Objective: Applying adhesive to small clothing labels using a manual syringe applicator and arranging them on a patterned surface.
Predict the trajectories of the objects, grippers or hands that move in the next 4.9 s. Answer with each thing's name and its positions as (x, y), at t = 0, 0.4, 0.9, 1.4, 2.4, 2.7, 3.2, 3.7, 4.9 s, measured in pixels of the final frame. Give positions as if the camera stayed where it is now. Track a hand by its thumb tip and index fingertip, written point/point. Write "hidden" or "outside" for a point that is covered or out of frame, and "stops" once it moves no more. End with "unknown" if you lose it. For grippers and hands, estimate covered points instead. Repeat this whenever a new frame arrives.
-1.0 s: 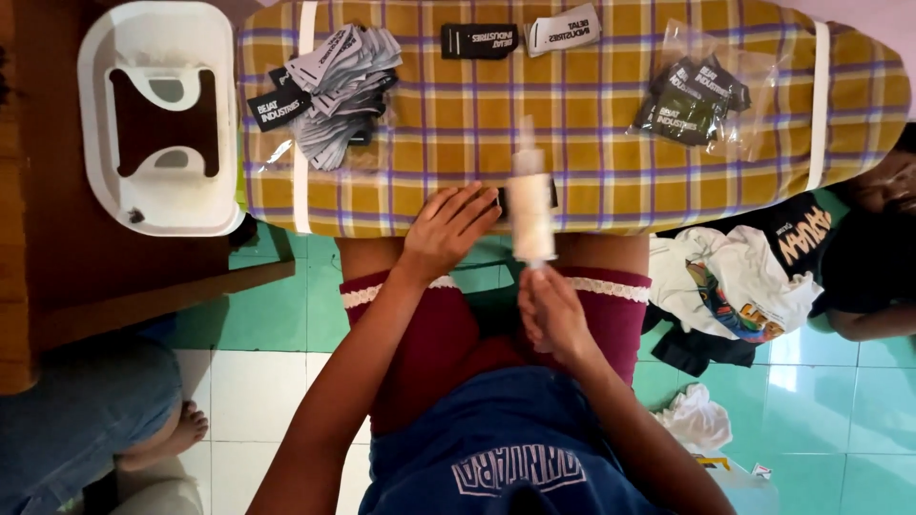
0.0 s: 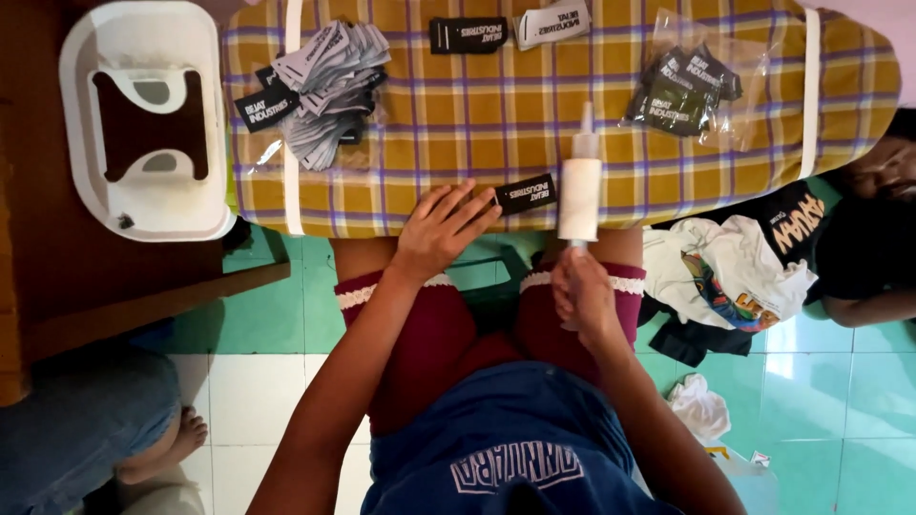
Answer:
white syringe-like roller applicator: (580, 199) (527, 203) (595, 196) (582, 197) (524, 205) (555, 204) (525, 213) (577, 197) (708, 59)
right hand: (578, 248)/(565, 264) (533, 258)/(518, 269) (580, 249)/(554, 253) (576, 249)/(559, 252) (545, 266)/(527, 266) (566, 262)/(548, 263) (546, 269)/(530, 270) (566, 266)/(559, 257) (620, 115)/(617, 145)

